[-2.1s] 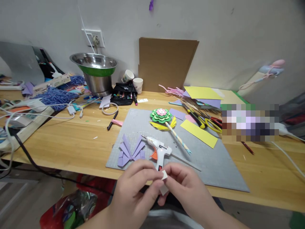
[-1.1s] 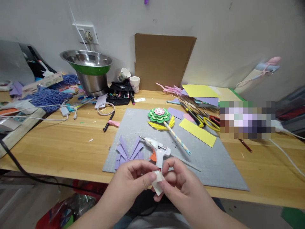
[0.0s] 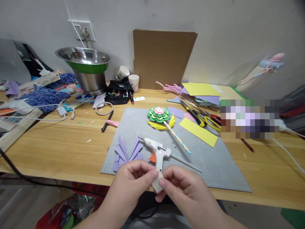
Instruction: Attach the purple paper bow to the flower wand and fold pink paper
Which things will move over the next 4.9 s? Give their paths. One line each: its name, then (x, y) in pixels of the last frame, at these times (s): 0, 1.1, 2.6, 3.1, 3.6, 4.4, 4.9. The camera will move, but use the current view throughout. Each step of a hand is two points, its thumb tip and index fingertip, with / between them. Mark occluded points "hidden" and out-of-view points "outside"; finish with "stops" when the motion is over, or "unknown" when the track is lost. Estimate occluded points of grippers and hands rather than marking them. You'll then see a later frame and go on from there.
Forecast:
white tape piece: (158, 182) (161, 191) (161, 191) (175, 186) (163, 181) (164, 174) (165, 175)
left hand: (162, 173)/(156, 178) (156, 187)/(155, 193) (152, 181)/(151, 197) (139, 176)/(142, 186) (158, 174)/(164, 174) (161, 176)/(166, 175) (160, 173)/(161, 180)
right hand: (158, 178)/(158, 187) (163, 184)/(165, 200) (170, 184)/(171, 194) (179, 180)/(182, 194) (165, 179)/(160, 183) (168, 174)/(167, 180) (168, 175)/(168, 179)

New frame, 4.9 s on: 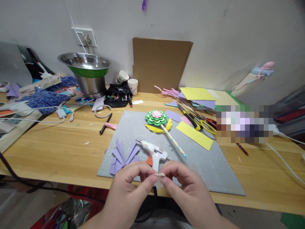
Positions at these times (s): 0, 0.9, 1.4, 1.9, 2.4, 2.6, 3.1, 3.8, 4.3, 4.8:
white tape piece: (160, 177) (159, 180) (158, 179) (160, 179) (161, 184) (162, 183) (161, 188) (160, 187) (161, 191) (163, 194)
left hand: (155, 176)/(156, 182) (159, 172)/(155, 176) (159, 172)/(155, 174) (163, 177)/(160, 184) (163, 177)/(159, 185) (164, 179)/(160, 186) (164, 185)/(157, 187) (157, 179)/(158, 186) (155, 186)/(153, 194) (155, 190)/(151, 198)
right hand: (162, 177)/(162, 181) (161, 180)/(163, 188) (162, 180)/(166, 190) (163, 181)/(169, 192) (165, 181)/(168, 189) (167, 179)/(169, 188) (166, 186)/(167, 197) (162, 182)/(161, 193) (161, 183)/(161, 198) (164, 188)/(161, 202)

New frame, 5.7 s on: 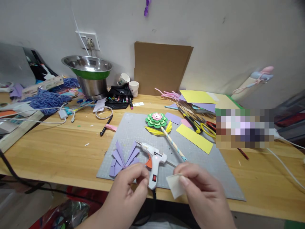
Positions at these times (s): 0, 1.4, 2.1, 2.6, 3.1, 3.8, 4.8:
white tape piece: (175, 186) (160, 190) (161, 203) (159, 197) (150, 173) (151, 172) (165, 176)
white tape piece: hidden hidden hidden hidden (163, 174) (194, 151) (196, 151)
left hand: (147, 181)/(145, 190) (160, 187)/(154, 174) (164, 185)/(157, 193) (162, 178)/(155, 193) (152, 166)/(145, 176) (149, 170)/(149, 173) (159, 175)/(160, 182)
right hand: (178, 175)/(179, 186) (160, 188)/(169, 197) (158, 190)/(163, 200) (161, 186)/(161, 196) (168, 166)/(172, 178) (192, 157)/(189, 154) (165, 180)/(165, 178)

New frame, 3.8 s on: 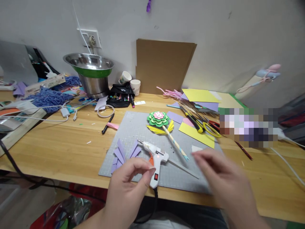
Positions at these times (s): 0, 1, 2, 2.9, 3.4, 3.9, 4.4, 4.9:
white tape piece: (152, 171) (167, 175) (164, 176) (164, 189) (160, 185) (164, 186) (167, 186) (165, 180)
left hand: (151, 169)/(150, 172) (161, 174)/(162, 181) (163, 175)/(160, 184) (159, 191)/(162, 203) (151, 180)/(153, 194) (154, 193)/(155, 203) (154, 190)/(160, 184) (158, 184)/(164, 184)
right hand: (194, 156)/(191, 153) (167, 179)/(167, 177) (165, 173)/(166, 181) (169, 190)/(170, 203) (172, 185)/(170, 191) (166, 197)/(170, 208) (170, 186)/(178, 196) (164, 179)/(167, 192)

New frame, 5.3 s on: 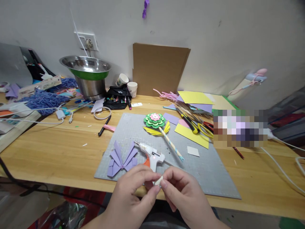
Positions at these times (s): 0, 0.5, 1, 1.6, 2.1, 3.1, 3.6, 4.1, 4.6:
white tape piece: (159, 181) (158, 189) (158, 191) (159, 194) (156, 176) (136, 167) (137, 166) (112, 165) (126, 186)
white tape piece: (193, 151) (193, 151) (193, 151) (193, 151) (193, 151) (190, 150) (186, 131) (176, 122) (176, 122)
left hand: (156, 185)/(163, 181) (156, 182)/(150, 197) (157, 184)/(151, 197) (158, 185)/(153, 200) (159, 173)/(152, 185) (136, 162)/(132, 175) (138, 161)/(134, 174) (114, 165)/(110, 171) (121, 185)/(122, 181)
right hand: (159, 177)/(162, 190) (159, 187)/(162, 196) (157, 190)/(163, 198) (157, 189)/(164, 204) (161, 172)/(166, 185) (193, 149)/(193, 147) (186, 129)/(187, 130) (177, 120)/(177, 120) (131, 181)/(131, 188)

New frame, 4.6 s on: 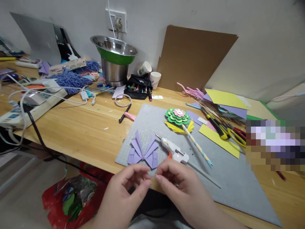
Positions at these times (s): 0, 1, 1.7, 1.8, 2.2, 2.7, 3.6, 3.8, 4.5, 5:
purple paper bow: (143, 153) (146, 146) (153, 152) (153, 155) (152, 169) (164, 174) (180, 181) (179, 181) (174, 171) (176, 159)
white tape piece: (152, 177) (166, 158) (167, 168) (160, 177) (177, 164) (178, 164) (185, 176) (185, 176) hidden hidden
left hand: (147, 175)/(146, 171) (140, 144)/(140, 138) (146, 152)/(132, 137) (148, 147)/(143, 138) (161, 145)/(168, 151) (172, 145)/(179, 152) (173, 150)/(178, 155) (171, 150)/(177, 154) (166, 150)/(169, 130) (176, 146)/(173, 156)
right hand: (158, 174)/(158, 181) (163, 156)/(159, 162) (171, 170)/(167, 177) (170, 180)/(165, 188) (182, 162)/(182, 173) (182, 161)/(185, 173) (185, 171)/(185, 177) (184, 170)/(182, 177) (177, 167)/(173, 169) (181, 155)/(181, 164)

